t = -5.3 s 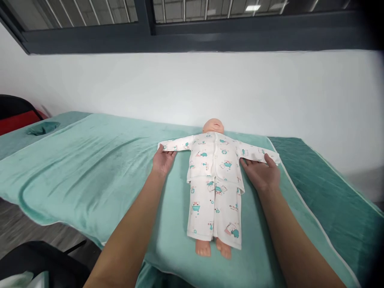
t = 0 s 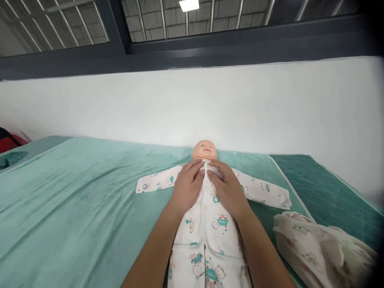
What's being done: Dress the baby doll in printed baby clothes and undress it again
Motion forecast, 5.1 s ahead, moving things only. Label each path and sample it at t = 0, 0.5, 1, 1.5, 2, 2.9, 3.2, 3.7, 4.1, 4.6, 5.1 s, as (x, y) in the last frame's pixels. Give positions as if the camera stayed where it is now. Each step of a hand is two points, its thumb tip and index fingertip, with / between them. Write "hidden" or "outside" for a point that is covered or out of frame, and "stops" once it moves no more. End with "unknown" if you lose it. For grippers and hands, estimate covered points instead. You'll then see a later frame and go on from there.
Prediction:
left hand: (202, 169)/(207, 163) (202, 170)/(208, 163) (201, 170)/(209, 163) (202, 172)/(211, 166) (202, 171)/(212, 165) (202, 183)/(207, 180) (205, 184)/(209, 181) stops
right hand: (211, 171)/(208, 164) (212, 172)/(206, 166) (211, 172)/(204, 165) (211, 173)/(207, 160) (213, 172)/(210, 163) (213, 172)/(211, 178) (212, 173)/(209, 184) (216, 171)/(209, 182) (213, 173)/(207, 185) (217, 173)/(209, 182) (215, 188)/(215, 210)

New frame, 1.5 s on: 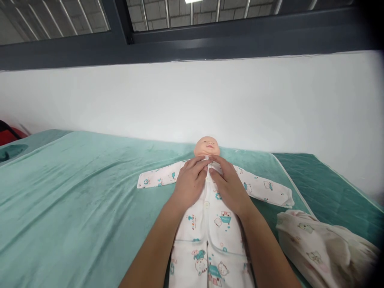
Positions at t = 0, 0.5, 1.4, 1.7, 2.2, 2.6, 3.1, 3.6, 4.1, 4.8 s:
left hand: (205, 167)/(214, 162) (205, 167)/(215, 161) (204, 178)/(209, 176) (208, 180)/(212, 177) (208, 181)/(211, 179) (209, 181)/(211, 180) (210, 181)/(212, 179) (209, 181)/(212, 180) (210, 181)/(214, 180) (206, 177)/(211, 178)
right hand: (214, 169)/(210, 156) (216, 168)/(212, 159) (216, 168)/(214, 174) (215, 168)/(212, 180) (219, 167)/(213, 178) (216, 169)/(210, 181) (220, 169)/(212, 178) (218, 185)/(218, 207) (226, 179)/(215, 179) (228, 178)/(221, 185)

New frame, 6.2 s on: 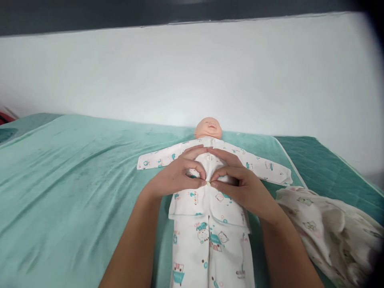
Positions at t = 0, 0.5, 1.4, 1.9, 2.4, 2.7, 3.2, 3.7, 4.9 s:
white baby shirt with teal prints: (209, 176) (209, 177) (212, 178) (240, 172) (237, 172) (242, 170) (243, 172) (244, 171) (172, 186)
left hand: (205, 183)/(206, 185) (210, 183)/(214, 180) (215, 185)/(209, 183) (162, 139)/(162, 145) (184, 149)/(183, 155) (165, 148)/(163, 153) (181, 151)/(188, 145) (168, 148)/(176, 149) (167, 148)/(173, 146)
right hand: (213, 182)/(211, 184) (211, 175)/(211, 169) (223, 161)/(228, 164) (252, 156)/(256, 153) (231, 157)/(234, 151) (246, 158)/(248, 153) (236, 155)/(230, 147) (243, 152)/(237, 153) (179, 160)/(177, 157)

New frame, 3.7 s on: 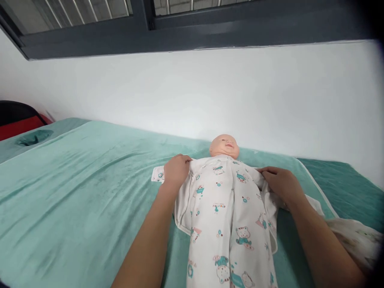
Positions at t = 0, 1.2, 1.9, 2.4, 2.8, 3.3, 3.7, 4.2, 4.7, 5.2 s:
baby doll: (227, 196) (227, 197) (250, 200) (235, 204) (225, 197) (225, 193) (221, 188) (217, 188) (216, 188) (212, 185)
white baby shirt with teal prints: (265, 196) (185, 202) (195, 203) (190, 208) (186, 204) (274, 218) (273, 218) (271, 217) (270, 214) (268, 212)
left hand: (184, 161)/(191, 162) (183, 161)/(188, 159) (179, 168)/(187, 160) (189, 169)/(190, 164) (182, 171)/(183, 163) (257, 180)/(253, 181) (261, 183)/(258, 178) (259, 180)/(257, 178) (263, 186)/(261, 183) (256, 177)/(258, 173)
right hand: (264, 173)/(256, 173) (195, 175)/(192, 172) (222, 157)/(210, 153) (204, 169)/(199, 166) (259, 186)/(259, 174) (274, 184)/(266, 173) (273, 186)/(264, 171) (268, 184)/(264, 171) (274, 181)/(269, 173) (285, 184)/(278, 174)

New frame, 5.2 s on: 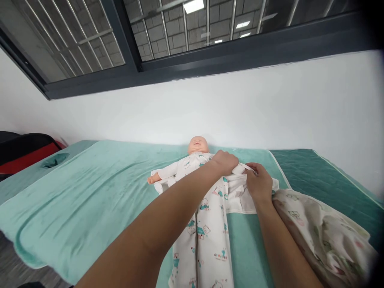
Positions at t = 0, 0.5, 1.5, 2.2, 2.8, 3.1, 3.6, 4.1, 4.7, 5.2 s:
left hand: (229, 169)/(232, 166) (215, 162)/(220, 160) (186, 169)/(188, 162) (190, 176)/(187, 173) (184, 181)/(181, 184) (183, 181)/(183, 182) (185, 180)/(181, 187) (181, 179)/(174, 188) (180, 182)/(170, 190) (180, 183)/(174, 188)
right hand: (249, 171)/(246, 165) (252, 171)/(255, 166) (206, 172)/(206, 163) (202, 181)/(208, 166) (201, 184)/(207, 179) (205, 185)/(211, 186) (208, 184)/(211, 186) (212, 181)/(224, 186) (217, 191)/(225, 195) (203, 185)/(207, 179)

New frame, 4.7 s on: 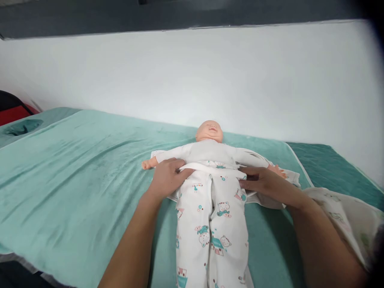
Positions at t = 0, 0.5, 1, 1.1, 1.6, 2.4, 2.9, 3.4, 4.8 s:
white baby pants with teal prints: (211, 230) (212, 229) (212, 233) (213, 237) (213, 249) (211, 237) (211, 223) (210, 235) outside
left hand: (191, 168)/(178, 176) (192, 169)/(183, 174) (193, 168)/(182, 174) (193, 167)/(182, 174) (191, 175)/(185, 182) (202, 195)/(193, 186) (198, 198)/(193, 199) (197, 211)/(190, 199) outside
right hand: (238, 181)/(244, 186) (226, 174)/(229, 167) (221, 180)/(244, 187) (224, 184)/(250, 192) (233, 222)/(234, 209) (235, 191)/(241, 203) (233, 181)/(235, 184) (229, 231)/(235, 230) outside

